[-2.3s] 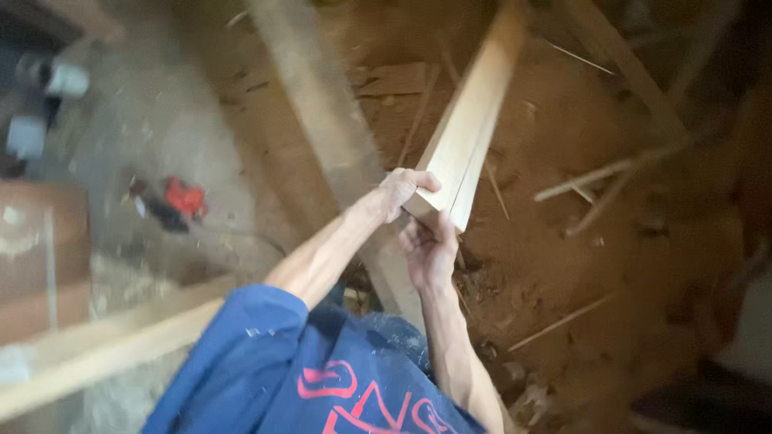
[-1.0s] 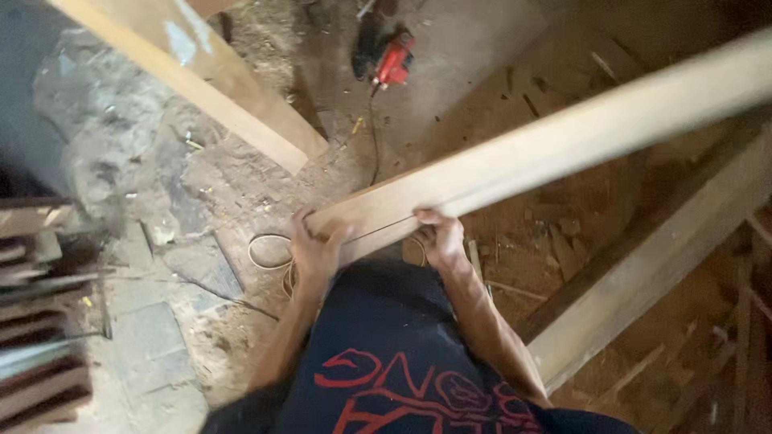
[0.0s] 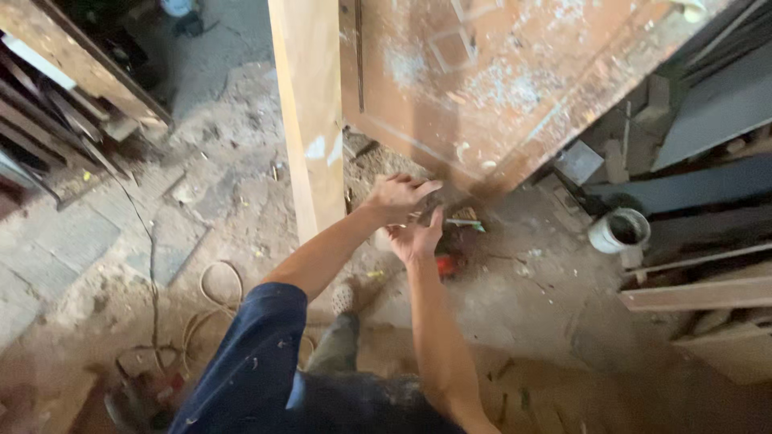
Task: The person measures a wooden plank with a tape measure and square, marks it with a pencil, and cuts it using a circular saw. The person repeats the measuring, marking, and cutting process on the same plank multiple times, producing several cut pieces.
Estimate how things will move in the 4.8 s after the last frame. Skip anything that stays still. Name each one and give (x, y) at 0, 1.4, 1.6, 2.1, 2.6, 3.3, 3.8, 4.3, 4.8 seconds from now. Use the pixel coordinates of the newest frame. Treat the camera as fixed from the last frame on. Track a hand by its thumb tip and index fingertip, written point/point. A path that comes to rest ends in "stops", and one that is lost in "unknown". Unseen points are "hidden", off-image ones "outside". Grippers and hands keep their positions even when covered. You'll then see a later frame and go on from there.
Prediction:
pale wooden plank split lengthwise: (416, 203) (455, 135) (455, 135) hidden hidden hidden hidden hidden hidden
long wooden plank with white paint marks: (309, 115) (222, 152) (183, 274) outside outside outside outside outside outside
left hand: (419, 214)/(439, 189) (235, 185)/(204, 170) (194, 311)/(199, 284) outside outside outside outside outside outside
right hand: (441, 206)/(408, 199) (292, 202)/(279, 165) (283, 275)/(263, 240) outside outside outside outside outside outside

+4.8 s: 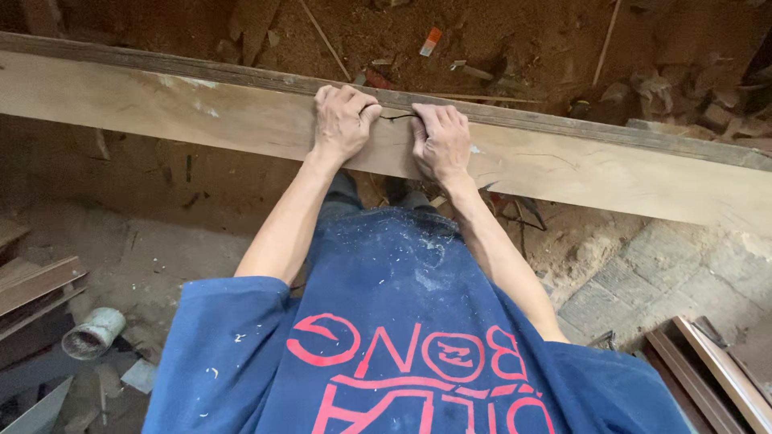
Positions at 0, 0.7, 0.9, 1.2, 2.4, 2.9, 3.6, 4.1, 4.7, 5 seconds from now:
long wooden plank with white paint marks: (388, 142) (393, 139) (392, 138) (394, 132) (423, 136) (445, 122) (456, 125) (453, 115) (444, 112) (461, 99)
left hand: (378, 105)/(373, 104) (381, 103)/(375, 100) (378, 118)/(372, 102) (376, 101)/(370, 104) (387, 166)/(418, 109) (408, 171)/(435, 97) (454, 168)/(479, 96) (462, 171)/(493, 95) (462, 173)/(488, 94) (486, 213)/(517, 183)
right hand: (412, 120)/(417, 105) (416, 108)/(416, 103) (413, 113)/(414, 107) (414, 107)/(415, 104) (444, 169)/(432, 111) (426, 173)/(439, 102) (470, 171)/(500, 109) (465, 207)/(502, 192) (418, 240)/(439, 227) (447, 242)/(463, 232)

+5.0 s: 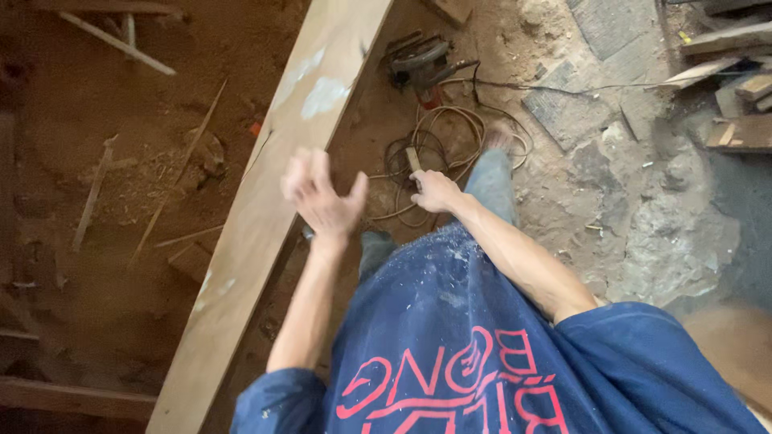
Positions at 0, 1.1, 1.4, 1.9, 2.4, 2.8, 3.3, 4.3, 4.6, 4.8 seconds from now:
red and grey circular saw: (420, 65) (428, 66) (436, 105) (430, 177) (421, 208) (541, 153) outside outside outside outside
left hand: (360, 175)/(318, 152) (445, 171)/(436, 175) (441, 184)/(434, 189) (368, 241)/(358, 238) (366, 254)/(357, 250) (389, 217)/(378, 211) (477, 129)/(457, 131) outside outside outside
right hand: (414, 200)/(414, 179) (427, 102)/(427, 94) (448, 122)/(442, 113) (437, 197)/(436, 188) (436, 225)/(427, 204) (538, 169)/(526, 152) outside outside outside outside

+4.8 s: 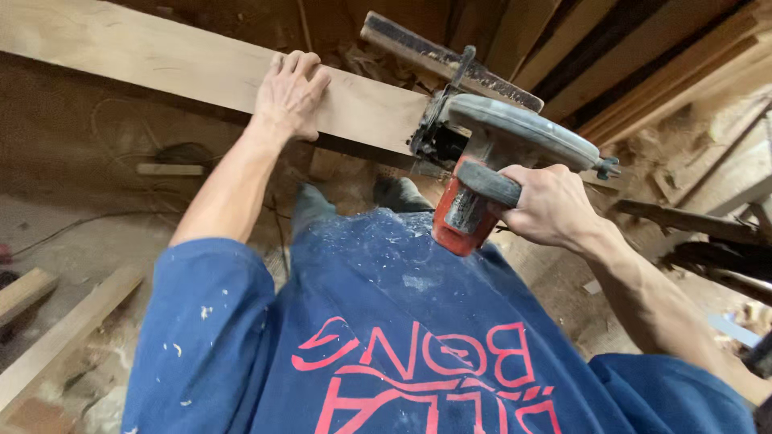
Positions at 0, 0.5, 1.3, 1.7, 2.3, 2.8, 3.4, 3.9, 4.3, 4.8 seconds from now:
red and grey circular saw: (489, 157) (473, 160) (445, 156) (427, 151) (403, 148) (390, 140) (361, 126) (333, 121) (317, 118) (317, 111)
left hand: (306, 133)/(317, 76) (408, 154)/(392, 174) (388, 145)/(356, 148) (371, 144)/(355, 155) (352, 140)/(359, 154) (336, 137)/(342, 148) (308, 126)/(318, 149) (283, 117)/(295, 131) (272, 115)/(286, 129) (274, 112)/(281, 131)
right hand: (495, 207)/(495, 186) (491, 199)/(480, 181) (457, 194)/(456, 170) (441, 188)/(436, 170) (417, 186)/(417, 172) (406, 184)/(400, 167) (366, 178)/(365, 160) (329, 162)/(336, 148) (313, 157)/(319, 145) (272, 158)/(287, 115)

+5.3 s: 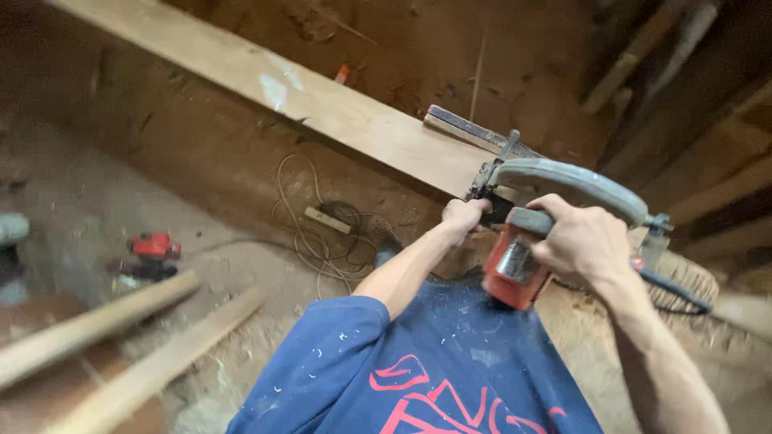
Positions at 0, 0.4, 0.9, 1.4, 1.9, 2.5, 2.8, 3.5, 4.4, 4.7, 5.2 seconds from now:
red and grey circular saw: (540, 215) (545, 219) (537, 214) (514, 204) (487, 181) (462, 174) (445, 167) (449, 167) (428, 158) (418, 151) (396, 140)
left hand: (490, 207)/(484, 220) (491, 206)/(483, 223) (480, 202)/(474, 217) (463, 193)/(459, 206) (443, 181)/(439, 193) (422, 171)/(421, 182) (410, 166)/(409, 179) (410, 164)/(406, 180) (393, 156)/(389, 176) (383, 151)/(380, 167) (364, 143)/(360, 161)
right hand: (520, 240)/(532, 213) (516, 232)/(546, 217) (502, 227)/(535, 213) (480, 215)/(513, 200) (447, 198)/(480, 182) (420, 184)/(453, 165) (404, 177)/(436, 159) (406, 175)/(439, 160) (390, 166)/(418, 152) (375, 160)/(403, 145) (349, 147)/(376, 134)

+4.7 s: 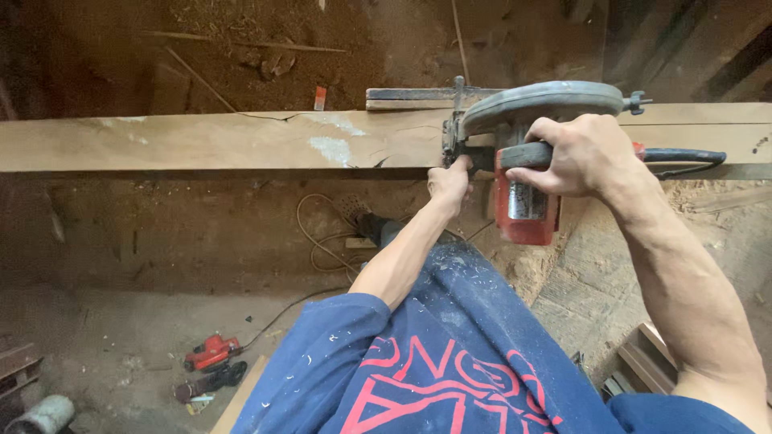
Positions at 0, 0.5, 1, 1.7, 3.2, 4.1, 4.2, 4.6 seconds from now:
red and grey circular saw: (531, 142) (502, 142) (481, 145) (442, 149) (403, 145) (385, 150) (377, 154) (349, 160)
left hand: (468, 158)/(466, 174) (444, 159)/(442, 178) (427, 160)/(426, 178) (394, 158)/(400, 173) (365, 161)/(364, 176) (347, 164)/(346, 176) (340, 166)/(341, 176) (317, 164)/(325, 167)
right hand: (514, 173)/(536, 144) (483, 174)/(504, 146) (457, 175)/(481, 149) (416, 182)/(437, 151) (366, 177)/(389, 149) (340, 185)/(362, 155) (333, 189)/(352, 156) (303, 190)/(323, 159)

